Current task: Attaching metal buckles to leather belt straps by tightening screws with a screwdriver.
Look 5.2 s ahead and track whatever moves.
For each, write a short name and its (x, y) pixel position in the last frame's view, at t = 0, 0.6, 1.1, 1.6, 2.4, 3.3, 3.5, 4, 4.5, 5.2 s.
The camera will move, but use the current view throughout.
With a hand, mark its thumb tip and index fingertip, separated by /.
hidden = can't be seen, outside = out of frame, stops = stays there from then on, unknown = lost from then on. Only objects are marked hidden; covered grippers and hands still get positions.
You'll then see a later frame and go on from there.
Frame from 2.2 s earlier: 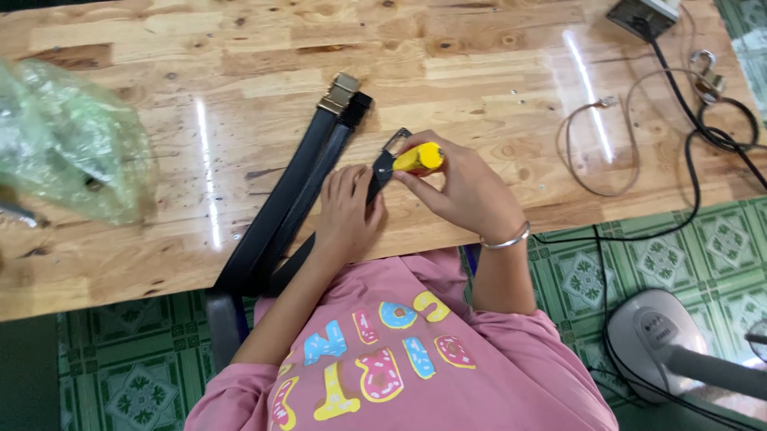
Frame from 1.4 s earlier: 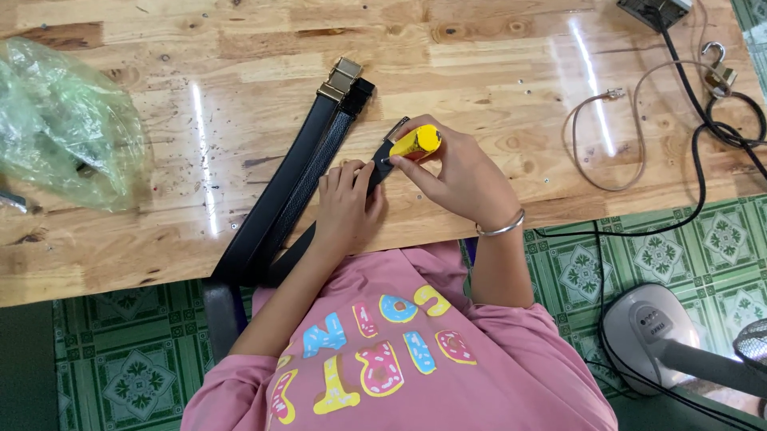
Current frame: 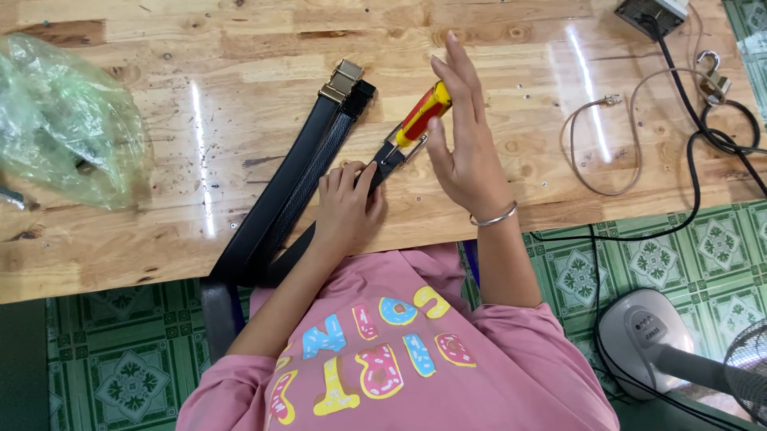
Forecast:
yellow and red screwdriver: (411, 128) (413, 134) (408, 133) (402, 132) (410, 135) (413, 136) (411, 137) (437, 88) (429, 96) (432, 58)
left hand: (377, 191)/(373, 166) (378, 191)/(374, 166) (377, 191)/(374, 166) (379, 191)/(373, 166) (378, 191)/(373, 166) (378, 191)/(374, 165) (378, 191)/(374, 165) (375, 179)/(368, 155) (354, 126)/(352, 102) (352, 132)/(352, 112)
right hand: (423, 115)/(429, 62) (409, 118)/(419, 83) (415, 126)/(414, 74) (405, 128)/(415, 74) (400, 125)/(412, 90) (407, 132)/(406, 90) (409, 140)/(414, 89) (459, 80)/(485, 75) (443, 76)/(472, 65) (418, 38)/(414, 60)

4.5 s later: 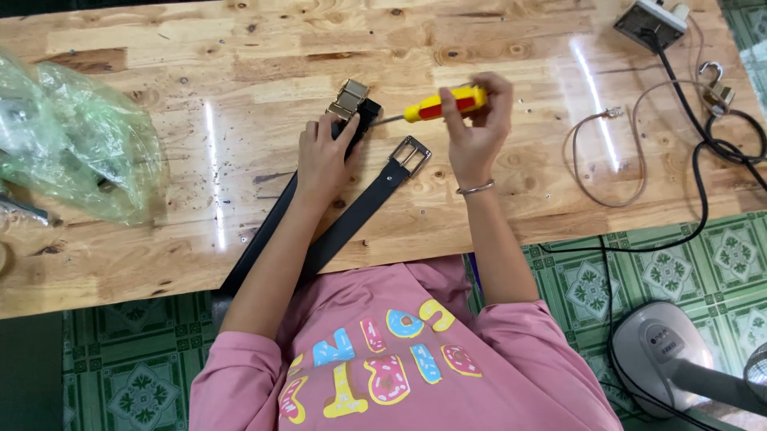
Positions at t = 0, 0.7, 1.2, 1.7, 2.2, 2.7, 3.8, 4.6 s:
yellow and red screwdriver: (429, 109) (432, 72) (420, 82) (423, 84) (422, 85) (439, 87) stops
woven belt with black buckle: (308, 205) (308, 205) hidden hidden hidden (320, 213) (292, 238) (307, 224)
left hand: (358, 138)/(356, 116) (357, 144)/(356, 125) (355, 145)/(349, 122) (357, 145)/(348, 121) (356, 145)/(348, 122) (371, 159)/(365, 132) (387, 149)/(372, 139) (392, 150)/(373, 145)
right hand: (442, 90)/(470, 78) (418, 54)/(415, 75) (439, 54)/(426, 67) (444, 53)/(429, 68) (442, 55)/(427, 71) (466, 57)/(447, 69) (448, 56)/(443, 65) (443, 56)/(431, 61)

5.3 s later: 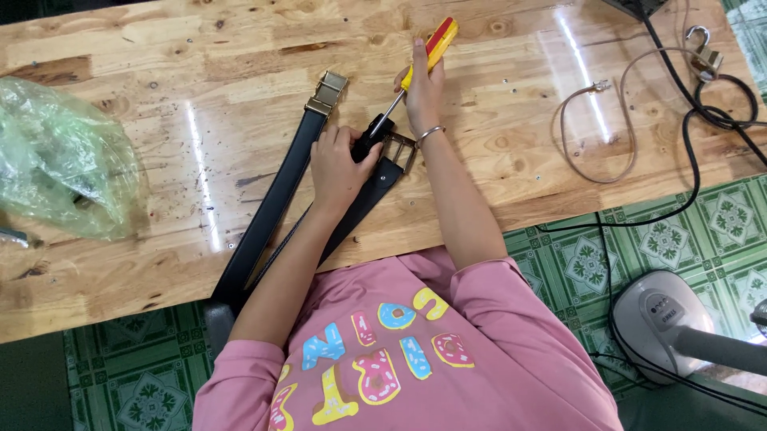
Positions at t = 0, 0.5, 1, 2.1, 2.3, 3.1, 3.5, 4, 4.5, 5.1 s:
yellow and red screwdriver: (415, 72) (413, 71) (412, 62) (397, 69) (384, 78) (410, 73) (410, 63) (401, 66) (409, 72) (382, 85)
right hand: (418, 41)/(414, 43) (407, 48)/(412, 53) (402, 47)/(408, 40) (379, 61)/(391, 43) (361, 75)/(378, 67) (405, 50)/(408, 57) (400, 49)/(404, 44) (387, 55)/(396, 42) (402, 53)/(405, 59) (362, 77)/(381, 72)

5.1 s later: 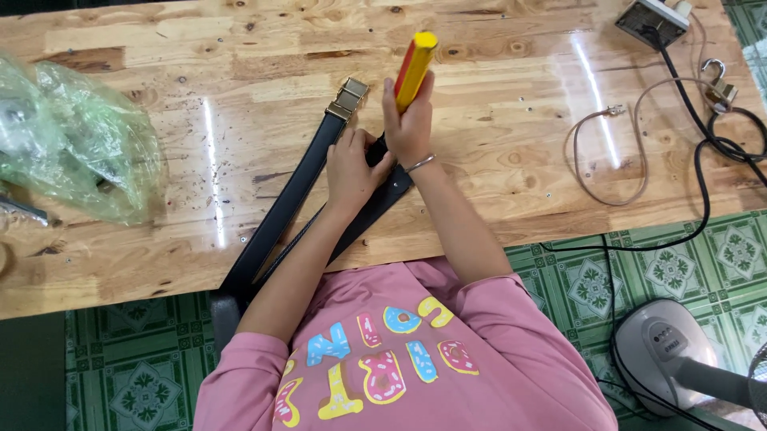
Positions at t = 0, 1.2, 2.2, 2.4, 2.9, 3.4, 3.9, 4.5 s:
yellow and red screwdriver: (404, 93) (485, 82) (472, 82) stops
woven belt with black buckle: (307, 225) hidden hidden hidden (332, 210) stops
left hand: (393, 151)/(373, 147) (398, 154)/(388, 145) (396, 155)/(393, 139) (400, 158)/(400, 147) (458, 408)/(482, 391) (480, 395)/(497, 385) (463, 376)/(495, 379) (473, 362)/(485, 366)
right hand: (385, 84)/(403, 81) (492, 64)/(495, 65) (476, 60)/(476, 68) (477, 58)/(477, 66) (478, 59)/(478, 66) (475, 60)/(477, 65) stops

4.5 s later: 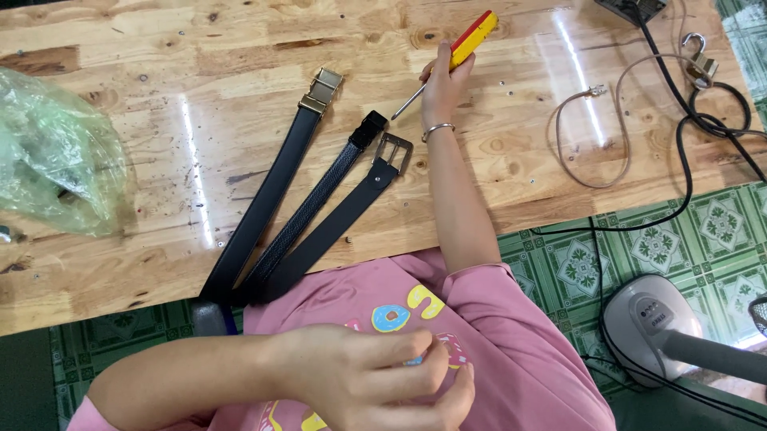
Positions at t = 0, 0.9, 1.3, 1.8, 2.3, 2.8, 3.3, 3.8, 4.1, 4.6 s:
left hand: (447, 371)/(460, 373) (472, 393)/(492, 379) (460, 376)/(465, 373) (459, 376)/(470, 379) (478, 381)/(475, 385) (463, 386)/(466, 389) (471, 383)/(470, 386) (433, 378)/(459, 377) (444, 382)/(462, 379) (454, 393)/(471, 383)

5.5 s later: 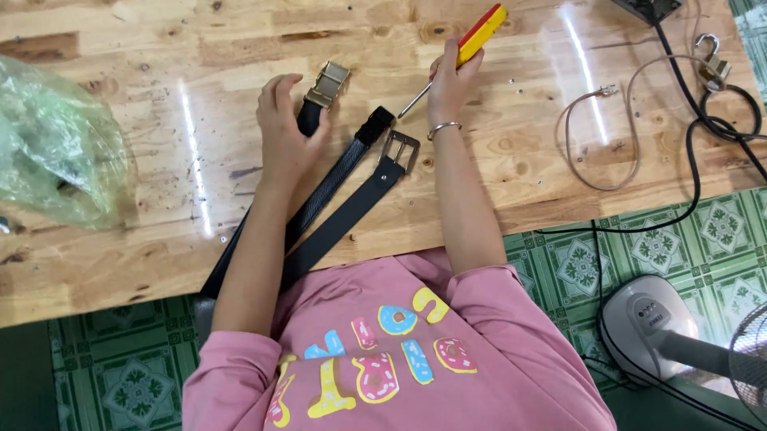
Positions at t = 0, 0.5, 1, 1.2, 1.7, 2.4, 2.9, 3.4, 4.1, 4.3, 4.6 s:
left hand: (322, 110)/(301, 81) (289, 103)/(268, 75) (281, 97)/(281, 110) (319, 113)/(304, 95) (325, 115)/(303, 96) (326, 113)/(300, 99) (325, 113)/(299, 91) (334, 115)/(305, 95) stops

